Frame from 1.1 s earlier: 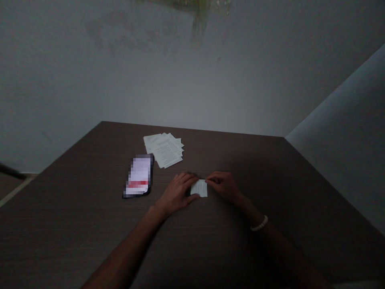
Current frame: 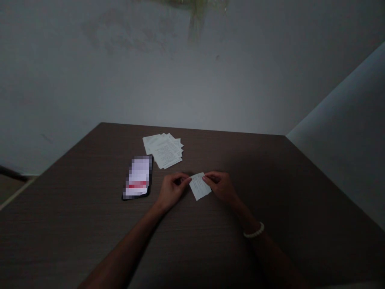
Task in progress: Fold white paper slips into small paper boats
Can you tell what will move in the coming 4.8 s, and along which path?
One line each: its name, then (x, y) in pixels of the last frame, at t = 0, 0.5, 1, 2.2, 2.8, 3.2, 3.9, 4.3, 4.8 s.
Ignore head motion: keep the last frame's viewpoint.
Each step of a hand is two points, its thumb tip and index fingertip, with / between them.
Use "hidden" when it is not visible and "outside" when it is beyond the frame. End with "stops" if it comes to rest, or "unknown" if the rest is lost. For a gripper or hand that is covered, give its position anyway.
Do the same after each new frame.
left hand: (191, 178)/(192, 181) (192, 179)/(189, 184) (197, 190)/(196, 176) (197, 182)/(196, 183) stops

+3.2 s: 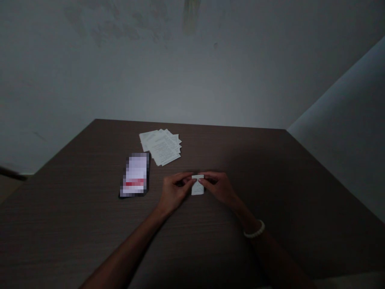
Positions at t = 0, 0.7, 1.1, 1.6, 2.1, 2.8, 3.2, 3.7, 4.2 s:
left hand: (195, 180)/(194, 174) (195, 180)/(194, 177) (195, 179)/(194, 179) (195, 180)/(194, 177) (195, 179)/(194, 179) (196, 182)/(196, 186) (192, 182)/(194, 187) stops
right hand: (199, 181)/(196, 176) (199, 181)/(198, 178) (199, 181)/(197, 178) (199, 181)/(197, 179) (199, 181)/(197, 180) (201, 182)/(201, 184) (200, 181)/(199, 185) (199, 181)/(199, 180) (200, 182)/(199, 184)

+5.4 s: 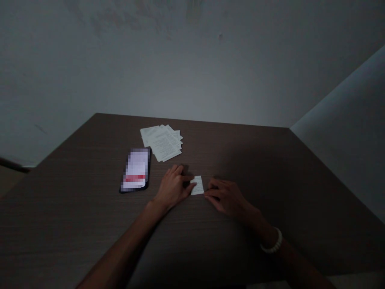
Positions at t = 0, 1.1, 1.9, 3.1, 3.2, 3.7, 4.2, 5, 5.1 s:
left hand: (195, 184)/(193, 179) (197, 187)/(200, 177) (196, 186)/(195, 178) (191, 181)/(195, 181) (191, 182)/(196, 182) (191, 188)/(196, 189) (190, 191)/(198, 194) (191, 195)/(194, 195) (191, 196)/(194, 196)
right hand: (207, 196)/(207, 199) (203, 183)/(200, 178) (206, 192)/(206, 195) (203, 178)/(202, 181) (204, 177)/(203, 178) (213, 184)/(211, 179) (208, 191)/(205, 184) (208, 189)/(204, 188) (206, 191)/(204, 188)

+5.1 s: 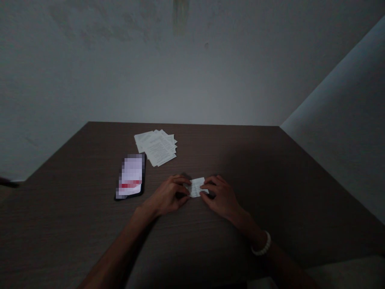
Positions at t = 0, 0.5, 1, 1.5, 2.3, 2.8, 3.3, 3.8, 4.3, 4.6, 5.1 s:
left hand: (188, 198)/(191, 198) (186, 198)/(191, 199) (190, 191)/(192, 191) (194, 186)/(192, 189) (193, 186)/(192, 188) (193, 187)/(192, 188) (189, 186)/(188, 185) (184, 185)/(187, 186) stops
right hand: (202, 192)/(200, 189) (201, 194)/(200, 189) (201, 194)/(201, 190) (201, 194)/(201, 190) (200, 196)/(196, 195) (203, 199)/(197, 199) (202, 200)/(197, 197) (202, 202)/(199, 201) (197, 200)/(187, 192) (196, 200)/(187, 192) (205, 205)/(196, 199)

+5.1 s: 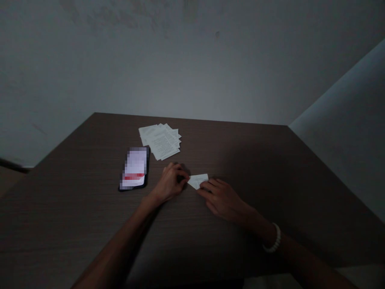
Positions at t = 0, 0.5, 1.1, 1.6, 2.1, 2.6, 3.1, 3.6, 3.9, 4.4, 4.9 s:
left hand: (186, 179)/(190, 180) (187, 179)/(190, 180) (198, 188)/(189, 180) (198, 188)/(195, 183) (199, 191)/(200, 190) (193, 192)/(200, 193) (193, 195)/(202, 194) stops
right hand: (207, 201)/(197, 194) (210, 202)/(199, 195) (210, 200)/(201, 194) (210, 189)/(204, 189) (206, 186)/(204, 186) (202, 183)/(203, 183) (202, 182)/(204, 183) (201, 182)/(203, 182) (201, 181)/(203, 182) (201, 180)/(201, 181) (205, 183)/(204, 183)

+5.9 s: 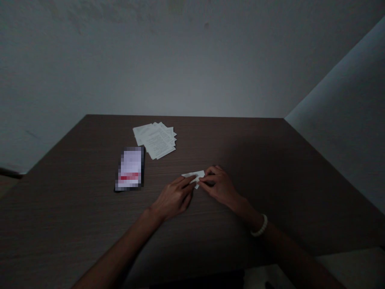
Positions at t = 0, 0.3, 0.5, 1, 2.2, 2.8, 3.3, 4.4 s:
left hand: (191, 192)/(199, 185) (191, 194)/(199, 184) (190, 195)/(200, 188) (189, 198)/(199, 191) (190, 199)/(199, 191) (194, 186)/(196, 186) (192, 180)/(191, 171) (191, 180)/(193, 175)
right hand: (200, 183)/(198, 181) (200, 182)/(198, 181) (200, 183)/(199, 181) (200, 184)/(199, 181) (207, 173)/(205, 174) (200, 179)/(201, 172) stops

